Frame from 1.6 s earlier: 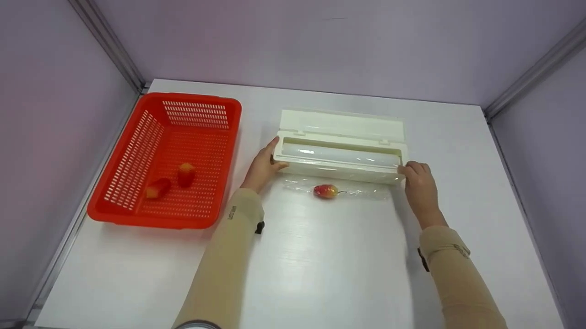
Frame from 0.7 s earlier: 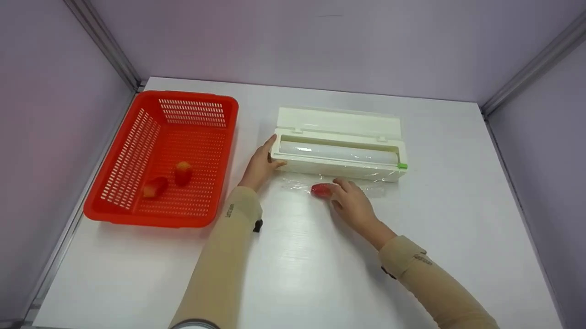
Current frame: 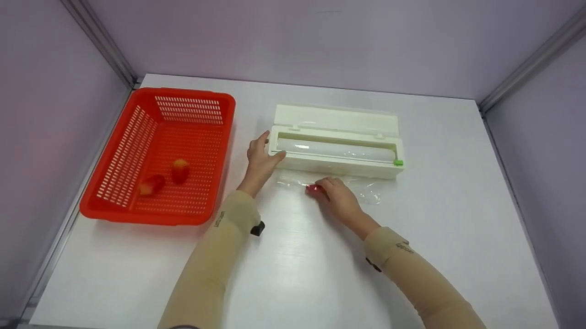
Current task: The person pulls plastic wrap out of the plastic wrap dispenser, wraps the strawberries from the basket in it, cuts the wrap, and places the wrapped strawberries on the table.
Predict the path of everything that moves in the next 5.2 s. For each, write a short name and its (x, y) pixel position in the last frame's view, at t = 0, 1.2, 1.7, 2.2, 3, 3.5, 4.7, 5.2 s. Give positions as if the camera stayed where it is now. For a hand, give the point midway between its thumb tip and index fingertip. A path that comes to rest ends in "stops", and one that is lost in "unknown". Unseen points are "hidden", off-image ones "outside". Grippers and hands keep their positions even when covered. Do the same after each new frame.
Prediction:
red and yellow strawberry: (315, 190) (317, 196) (316, 190) (313, 182) (311, 189) (308, 201) (310, 222) (313, 224)
clear plastic wrap sheet: (330, 190) (335, 196) (333, 189) (332, 180) (332, 189) (333, 197) (316, 216) (318, 216)
left hand: (279, 142) (305, 190) (306, 186) (300, 176) (297, 183) (303, 198) (305, 217) (309, 226)
right hand: (316, 188) (322, 190) (319, 192) (317, 177) (314, 186) (313, 197) (316, 204) (312, 208)

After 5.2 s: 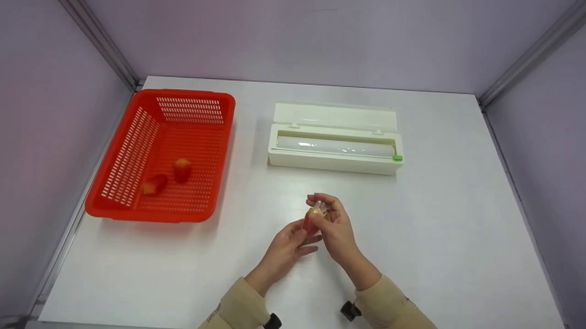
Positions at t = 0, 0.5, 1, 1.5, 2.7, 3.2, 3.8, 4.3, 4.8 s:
red and yellow strawberry: (313, 219) (306, 225) (322, 217) (398, 204) (425, 187) stops
clear plastic wrap sheet: (318, 212) (315, 221) (325, 214) (401, 201) (426, 183) (425, 181) stops
left hand: (309, 222) (302, 219) (320, 217) (389, 205) (425, 186) (423, 186) (404, 184) (348, 168) (298, 144)
right hand: (312, 204) (311, 210) (336, 204) (405, 198) (429, 181) (428, 178) (428, 173) (386, 162) (371, 153)

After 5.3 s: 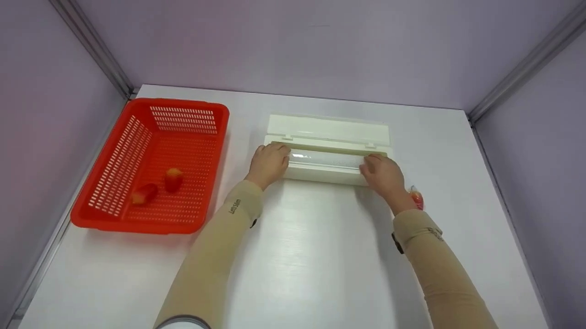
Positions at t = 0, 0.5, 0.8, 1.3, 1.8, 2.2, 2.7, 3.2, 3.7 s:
clear plastic wrap sheet: hidden (328, 158) (329, 156) (331, 152) (333, 149) (334, 144) (335, 138) (337, 131) (340, 125)
left hand: (290, 152) (291, 148) (290, 146) (291, 143) (290, 136) (288, 125) (288, 114) (289, 102) (289, 91)
right hand: (363, 160) (368, 156) (370, 156) (375, 152) (381, 145) (384, 135) (391, 124) (398, 112) (405, 101)

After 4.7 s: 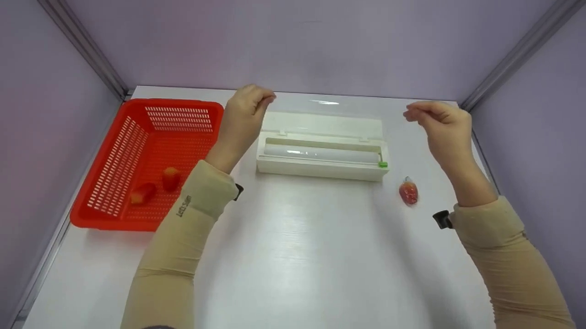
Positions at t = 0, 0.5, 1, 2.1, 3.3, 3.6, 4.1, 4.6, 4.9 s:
clear plastic wrap sheet: hidden (329, 159) (324, 188) (317, 213) stops

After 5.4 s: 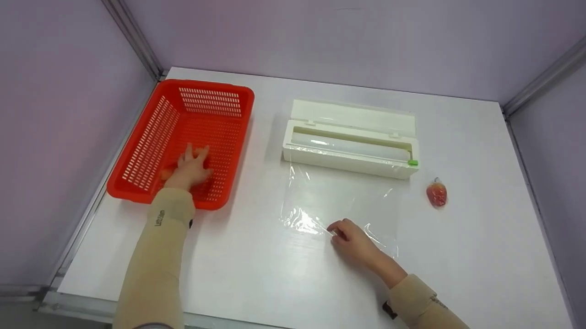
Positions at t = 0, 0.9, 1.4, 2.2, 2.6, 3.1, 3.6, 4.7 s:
red and yellow strawberry: (199, 157) (200, 166) (200, 152) (250, 138) (317, 181) (346, 216) (347, 223) (347, 221)
left hand: (212, 157) (212, 165) (209, 149) (264, 142) (320, 180) (348, 215) (351, 225) (353, 219)
right hand: (331, 232) (331, 234) (332, 239) (335, 252) (336, 256) (340, 257) (360, 247) (365, 229)

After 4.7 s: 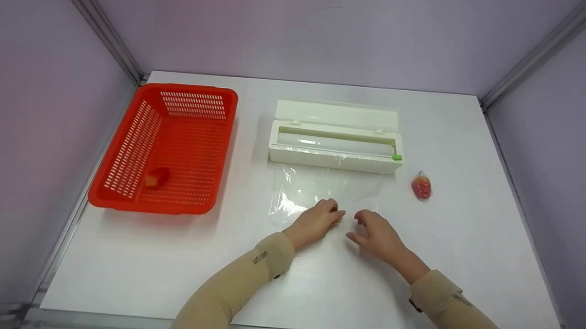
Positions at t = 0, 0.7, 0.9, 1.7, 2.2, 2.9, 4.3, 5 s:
red and yellow strawberry: (335, 218) (335, 208) (336, 208) (331, 203) (326, 199) (327, 197) (330, 190) (332, 185)
clear plastic wrap sheet: (328, 196) (331, 192) (331, 191) (330, 187) (330, 186) stops
left hand: (341, 216) (342, 204) (341, 202) (337, 187) (315, 180) (282, 194) (329, 189) (332, 182)
right hand: (353, 225) (380, 212) (379, 212) (339, 207) (334, 198) (334, 196) (333, 187) (374, 192)

